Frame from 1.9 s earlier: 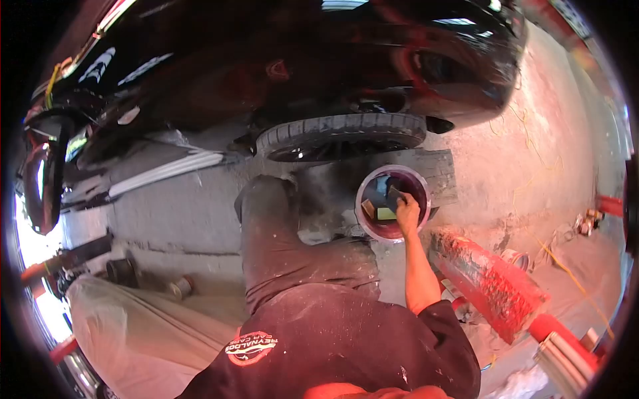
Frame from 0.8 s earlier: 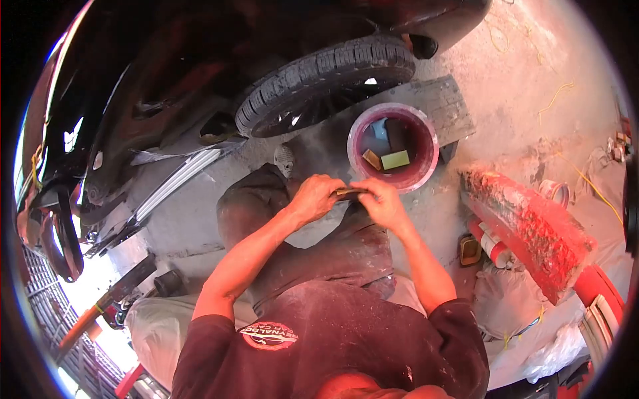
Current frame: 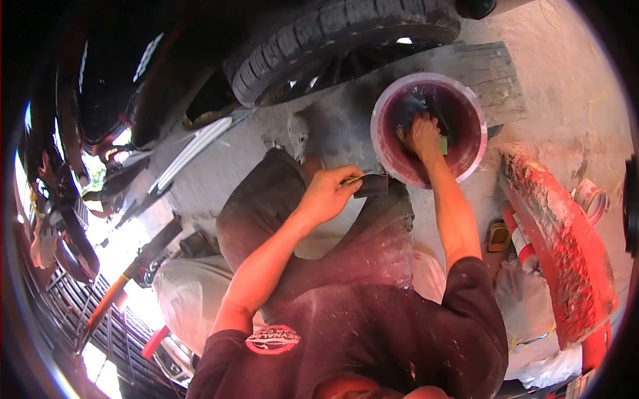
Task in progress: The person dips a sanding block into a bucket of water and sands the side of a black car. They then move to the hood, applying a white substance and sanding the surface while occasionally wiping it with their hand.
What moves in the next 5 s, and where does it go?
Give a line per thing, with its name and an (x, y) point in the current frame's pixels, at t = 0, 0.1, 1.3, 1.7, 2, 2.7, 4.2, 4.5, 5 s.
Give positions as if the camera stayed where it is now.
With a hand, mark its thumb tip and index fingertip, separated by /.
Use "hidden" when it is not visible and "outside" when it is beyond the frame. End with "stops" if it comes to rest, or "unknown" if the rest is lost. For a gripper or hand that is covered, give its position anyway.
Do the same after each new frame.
dark gray sandpaper sanding pad with yellow edge: (369, 186) (372, 178) (558, 161) (514, 100) outside outside outside outside hidden
left hand: (359, 184)/(361, 176) (361, 176)/(361, 169) (368, 193)/(373, 179) (368, 187)/(374, 174) (368, 184)/(371, 172) (360, 174)/(367, 159) stops
right hand: (408, 132)/(416, 115) (407, 133)/(415, 110) (546, 150)/(547, 132) (522, 98)/(514, 88) unknown

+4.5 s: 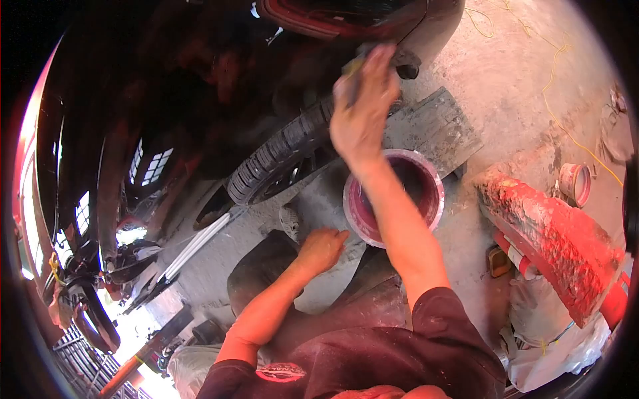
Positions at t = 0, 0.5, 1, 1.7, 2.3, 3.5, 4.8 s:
dark gray sandpaper sanding pad with yellow edge: (357, 75) (398, 42) (380, 53) (414, 1) (401, 8) (421, 1) (396, 180)
left hand: (342, 249)/(346, 234) (343, 248)/(346, 235) (342, 250)/(346, 238) (341, 250)/(344, 237) (344, 246)/(343, 236) (345, 247)/(344, 237) (337, 258)/(335, 253)
right hand: (347, 73)/(392, 43) (358, 61)/(402, 32) (347, 67)/(390, 37) (382, 14)/outside (381, 22)/outside (419, 4)/outside (400, 186)/(402, 181)

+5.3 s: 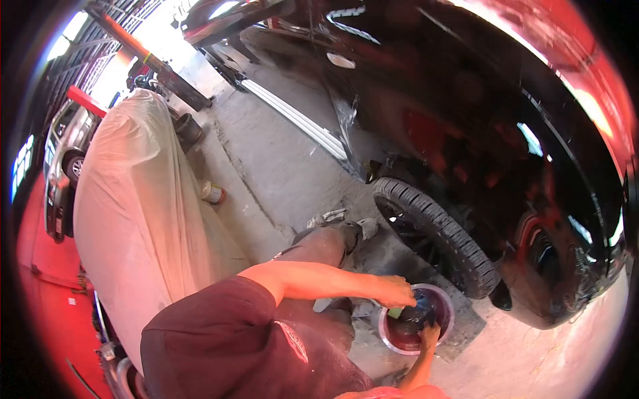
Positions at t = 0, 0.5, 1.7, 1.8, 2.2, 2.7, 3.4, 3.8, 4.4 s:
dark gray sandpaper sanding pad with yellow edge: (429, 317) hidden outside outside outside (495, 1) (486, 4) (477, 2) (484, 3)
left hand: (400, 306)/(404, 302) (303, 198)/(310, 185) outside outside outside stops
right hand: (427, 319)/(428, 318) (451, 352)/(451, 349) outside outside outside (487, 4)/(499, 0) (482, 4)/outside outside (478, 7)/(486, 0)

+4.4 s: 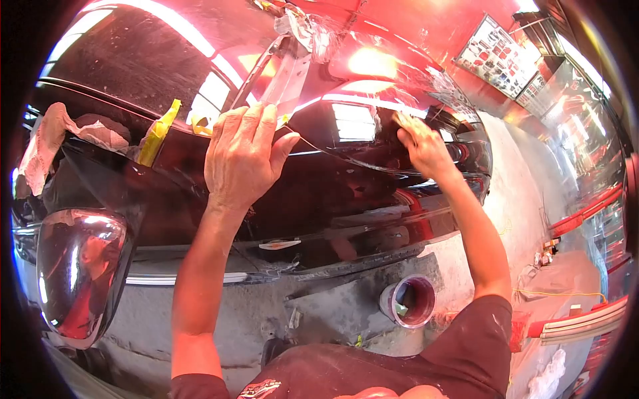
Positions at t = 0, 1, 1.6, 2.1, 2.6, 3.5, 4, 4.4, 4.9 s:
dark gray sandpaper sanding pad with yellow edge: (400, 125) (384, 95) (402, 144) (324, 224) (221, 238) (170, 208) (214, 234) (209, 232) (168, 206)
left hand: (294, 135)/(271, 107) (292, 134)/(270, 108) (282, 129)/(268, 114) (243, 216)/(238, 200) (219, 353)/(218, 352) (216, 360)/(218, 365) (214, 357)/(216, 362) (216, 357)/(218, 362) (217, 363)/(219, 368)
right hand: (399, 134)/(396, 116) (384, 94)/(385, 87) (399, 147)/(387, 145) (313, 232)/(308, 213) (236, 233)/(209, 211) (198, 210)/(156, 191) (225, 226)/(193, 206) (220, 225)/(189, 204) (189, 203)/(155, 186)

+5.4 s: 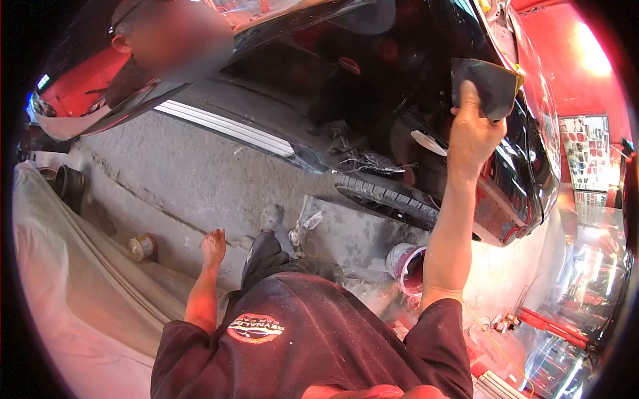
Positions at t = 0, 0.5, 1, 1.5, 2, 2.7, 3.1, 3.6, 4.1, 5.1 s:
dark gray sandpaper sanding pad with yellow edge: (485, 88) (463, 66) (450, 89) (463, 10) (463, 31) (464, 44) (458, 28) (454, 67) (433, 100) (423, 108)
left hand: (222, 230)/(220, 236) (222, 227)/(220, 234) (222, 219)/(220, 227) (220, 226)/(218, 232) (223, 219)/(221, 226) (221, 216)/(219, 223) (224, 217)/(222, 225) (224, 221)/(221, 228) (223, 219)/(221, 225) (226, 217)/(223, 223)
right hand: (466, 85)/(472, 78) (430, 69)/(454, 74) (424, 74)/(449, 70) (439, 12)/(463, 33) (440, 20)/(462, 39) (446, 19)/(465, 35) (438, 13)/(457, 31) (435, 67)/(446, 74) (420, 85)/(432, 93) (409, 89)/(426, 103)

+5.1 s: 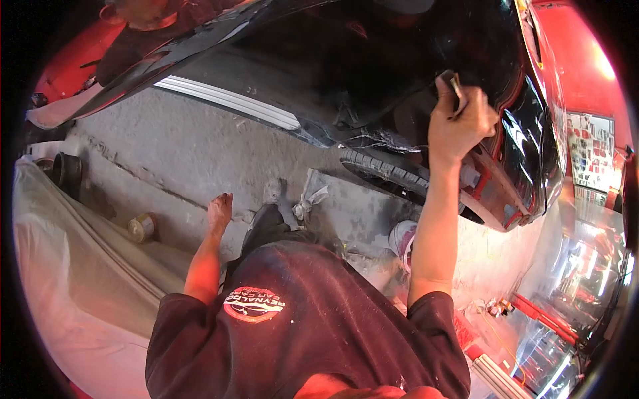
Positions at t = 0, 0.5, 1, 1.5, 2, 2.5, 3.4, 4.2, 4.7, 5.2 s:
dark gray sandpaper sanding pad with yellow edge: (452, 93) (475, 211) (425, 260) (405, 237) (415, 246) (380, 256) (327, 243) (372, 137) (365, 128) (356, 128)
left hand: (231, 193)/(227, 199) (352, 148)/(357, 134) (557, 142)/(569, 142) (541, 136)/(558, 119) (534, 131)/(560, 123) (447, 179)/(470, 179) (340, 150)/(369, 140) (265, 165)/(284, 156) (237, 153)/(251, 146) (235, 156)/(248, 150)
right hand: (439, 72)/(455, 88) (473, 202)/(473, 200) (425, 259)/(422, 260) (404, 242)/(405, 241) (418, 244)/(414, 243) (374, 254)/(369, 252) (328, 243)/(321, 243) (362, 133)/(388, 145) (356, 117)/(383, 134) (355, 122)/(380, 136)

